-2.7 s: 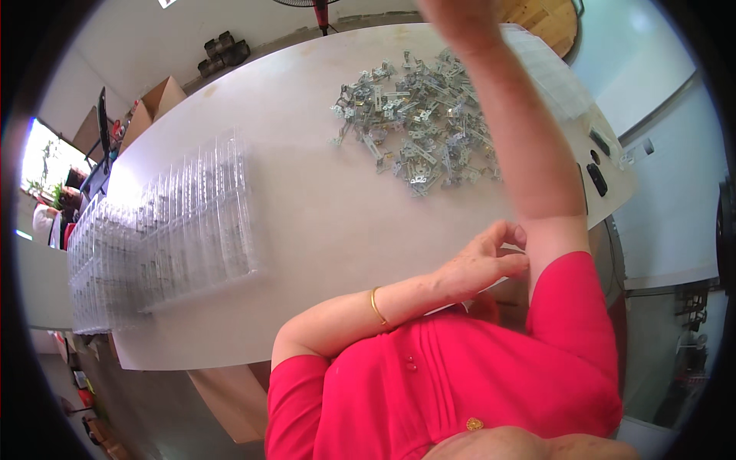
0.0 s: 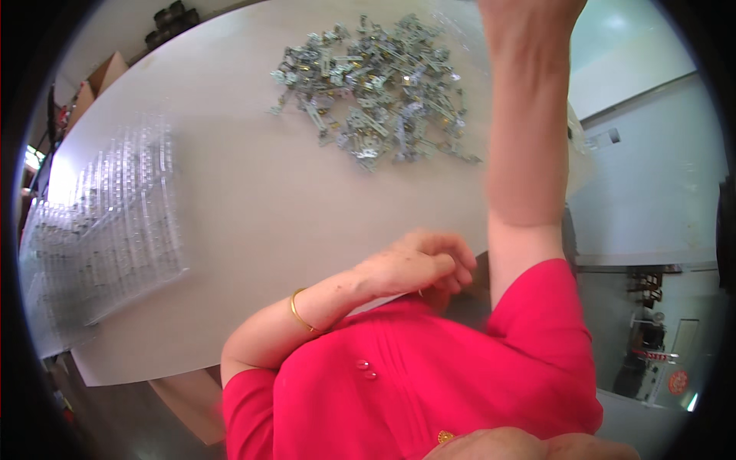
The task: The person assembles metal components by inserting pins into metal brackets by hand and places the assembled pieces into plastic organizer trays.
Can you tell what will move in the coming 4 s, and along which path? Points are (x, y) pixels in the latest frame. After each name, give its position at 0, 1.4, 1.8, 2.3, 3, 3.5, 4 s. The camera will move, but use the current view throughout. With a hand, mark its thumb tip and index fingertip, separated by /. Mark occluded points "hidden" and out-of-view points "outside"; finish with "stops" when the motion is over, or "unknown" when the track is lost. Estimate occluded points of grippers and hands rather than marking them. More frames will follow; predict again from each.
thin metal pin: hidden (322, 149) (286, 144) (284, 160) (282, 166) (281, 170) (291, 153)
silver metal bracket: hidden (280, 154) (268, 173) (264, 174) (263, 175) (269, 182) (252, 180)
left hand: (449, 265)/(467, 263) (276, 156)/(276, 159) (264, 176)/(277, 176) (258, 170)/(271, 176) (259, 175)/(266, 180) (273, 184)/(273, 187) (249, 175)/(259, 178)

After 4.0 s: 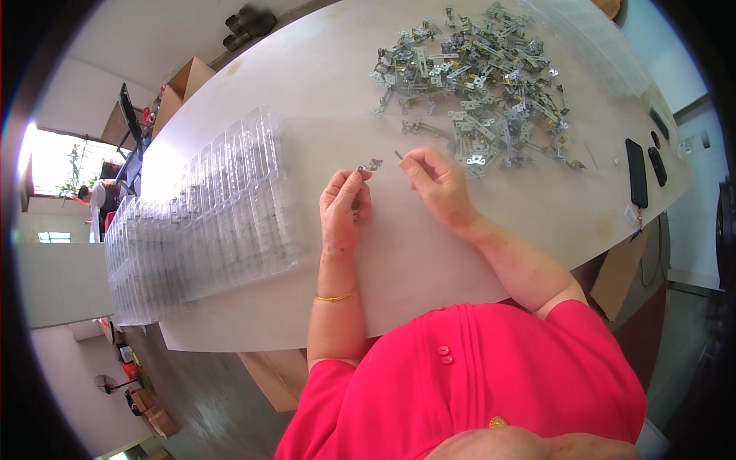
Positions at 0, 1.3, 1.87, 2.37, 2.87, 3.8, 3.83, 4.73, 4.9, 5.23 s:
thin metal pin: (399, 155) (388, 171) (403, 164) (403, 158) (405, 159) (387, 175) (386, 174) (407, 154) (406, 147) (391, 167)
silver metal bracket: (361, 179) (384, 182) (384, 186) (382, 179) (377, 172) (373, 176) (373, 176) (398, 182) (377, 176) (370, 171)
left hand: (358, 174)/(369, 177) (373, 181)/(381, 186) (381, 184)/(389, 193) (354, 170)/(391, 176) (361, 170)/(376, 160) (370, 174)/(374, 177) (369, 174)/(372, 176) (399, 183)/(394, 183) (377, 175)/(382, 180) (365, 171)/(377, 178)
right hand: (406, 164)/(406, 168) (404, 166)/(394, 174) (414, 160)/(412, 164) (409, 165)/(407, 165) (412, 156)/(407, 161) (396, 181)/(392, 180) (396, 181)/(392, 178) (410, 161)/(410, 162) (411, 157)/(410, 161) (398, 173)/(399, 177)

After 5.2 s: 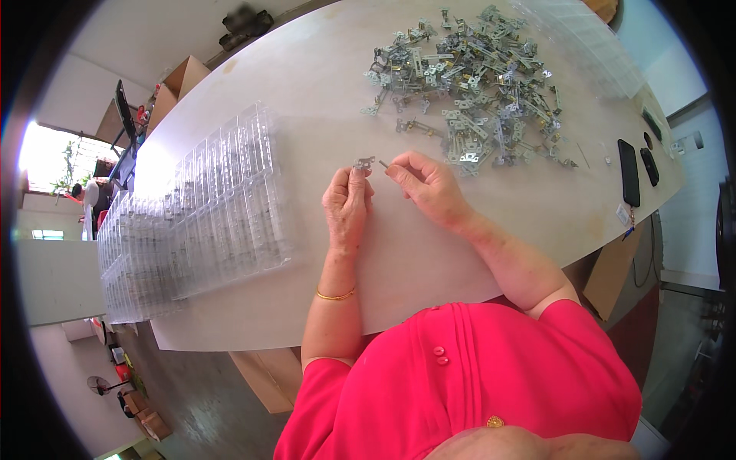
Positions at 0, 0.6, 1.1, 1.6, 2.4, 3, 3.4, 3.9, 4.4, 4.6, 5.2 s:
thin metal pin: (384, 164) (384, 166) (383, 165) (393, 156) (404, 142) (390, 156) (393, 157) (389, 163) (388, 163) (398, 161) (400, 151)
silver metal bracket: (363, 169) (367, 171) (381, 176) (395, 181) (388, 172) (378, 159) (385, 162) (367, 160) (362, 164) (373, 164) (356, 159)
left hand: (358, 168)/(370, 175) (361, 171)/(367, 177) (376, 176)/(375, 178) (393, 183)/(389, 183) (382, 180)/(381, 171) (375, 175)/(373, 176) (381, 177)/(379, 174) (359, 175)/(361, 180) (364, 172)/(351, 169) (380, 170)/(367, 165) (360, 165)/(353, 162)
right hand: (391, 170)/(392, 175) (391, 171)/(391, 177) (400, 161)/(391, 168) (400, 160)/(396, 164) (409, 148)/(408, 150) (400, 162)/(401, 158) (402, 167)/(404, 165) (400, 169)/(403, 167) (398, 167)/(400, 166) (406, 167)/(407, 166) (410, 158)/(408, 159)

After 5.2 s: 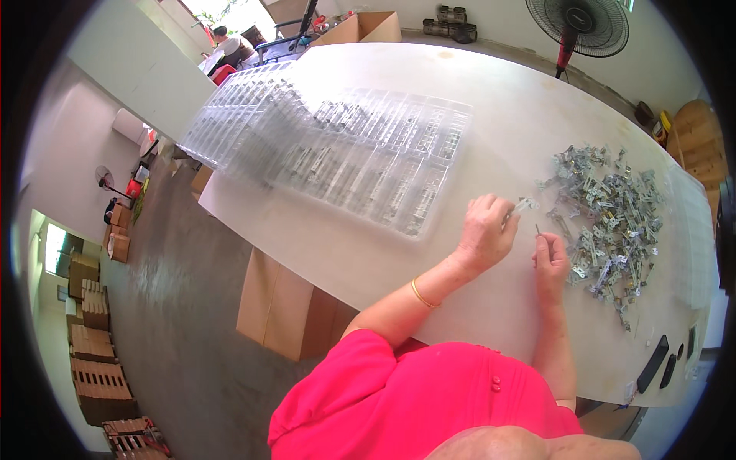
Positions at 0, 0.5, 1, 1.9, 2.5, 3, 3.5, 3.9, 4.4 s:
thin metal pin: (537, 229) (536, 230) (533, 231) (504, 240) hidden hidden (522, 226) (532, 226) (531, 225)
silver metal bracket: (515, 210) (342, 161) (331, 159) hidden hidden hidden hidden hidden hidden
silver metal bracket: (560, 223) (560, 223) (560, 223) (560, 223) (563, 231) (547, 222) (515, 211) (511, 222) (512, 227)
left hand: (514, 216)/(512, 211) (350, 150)/(346, 149) (333, 161)/(327, 163) (414, 167)/(412, 164) (553, 221)/(565, 217) (536, 219)/(535, 213) (511, 218)/(505, 214) (511, 229)/(506, 223) (506, 233)/(509, 220)
right hand: (540, 239)/(537, 239) (537, 239)/(535, 241) (536, 238)/(534, 241) (511, 250)/(511, 249) (493, 260)/(489, 256) (492, 261)/(489, 257) (524, 238)/(520, 239) (535, 234)/(529, 235) (533, 235)/(532, 230)

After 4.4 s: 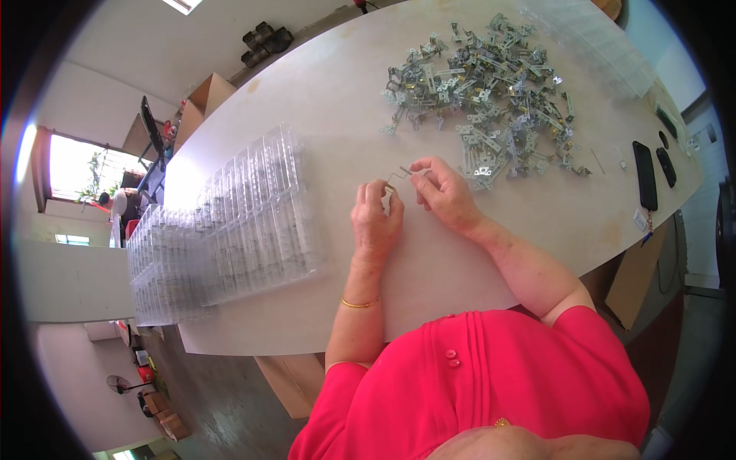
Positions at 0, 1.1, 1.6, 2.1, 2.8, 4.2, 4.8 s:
thin metal pin: (406, 170) (408, 170) (406, 169) (404, 168) (424, 159) (406, 178) (402, 180)
silver metal bracket: (389, 189) (374, 185) (380, 186) (388, 189) (399, 192) (370, 184) (387, 186)
left hand: (392, 195)/(384, 184) (381, 187)/(376, 184) (387, 190)/(379, 187) (394, 194)/(389, 185) (402, 200)/(398, 191) (362, 181)/(375, 181) (384, 185)/(389, 187)

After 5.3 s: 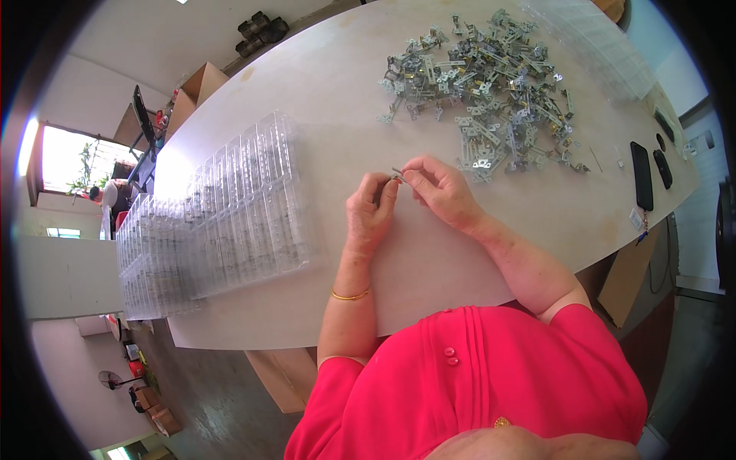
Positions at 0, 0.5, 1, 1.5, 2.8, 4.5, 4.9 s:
thin metal pin: (398, 171) (409, 155) (398, 167) (400, 168) (406, 166) (400, 175) (404, 166)
silver metal bracket: (389, 182) (385, 176) (381, 171) (381, 174) (393, 189) (399, 167) (386, 167)
left hand: (393, 181)/(391, 183) (380, 177)/(385, 182) (371, 174)/(380, 180) (376, 177)/(380, 180) (401, 184)/(394, 179) (394, 180)/(387, 173) (380, 175)/(377, 176)
right hand: (406, 175)/(405, 173) (415, 162)/(414, 166) (406, 175)/(403, 175) (409, 173)/(408, 171) stops

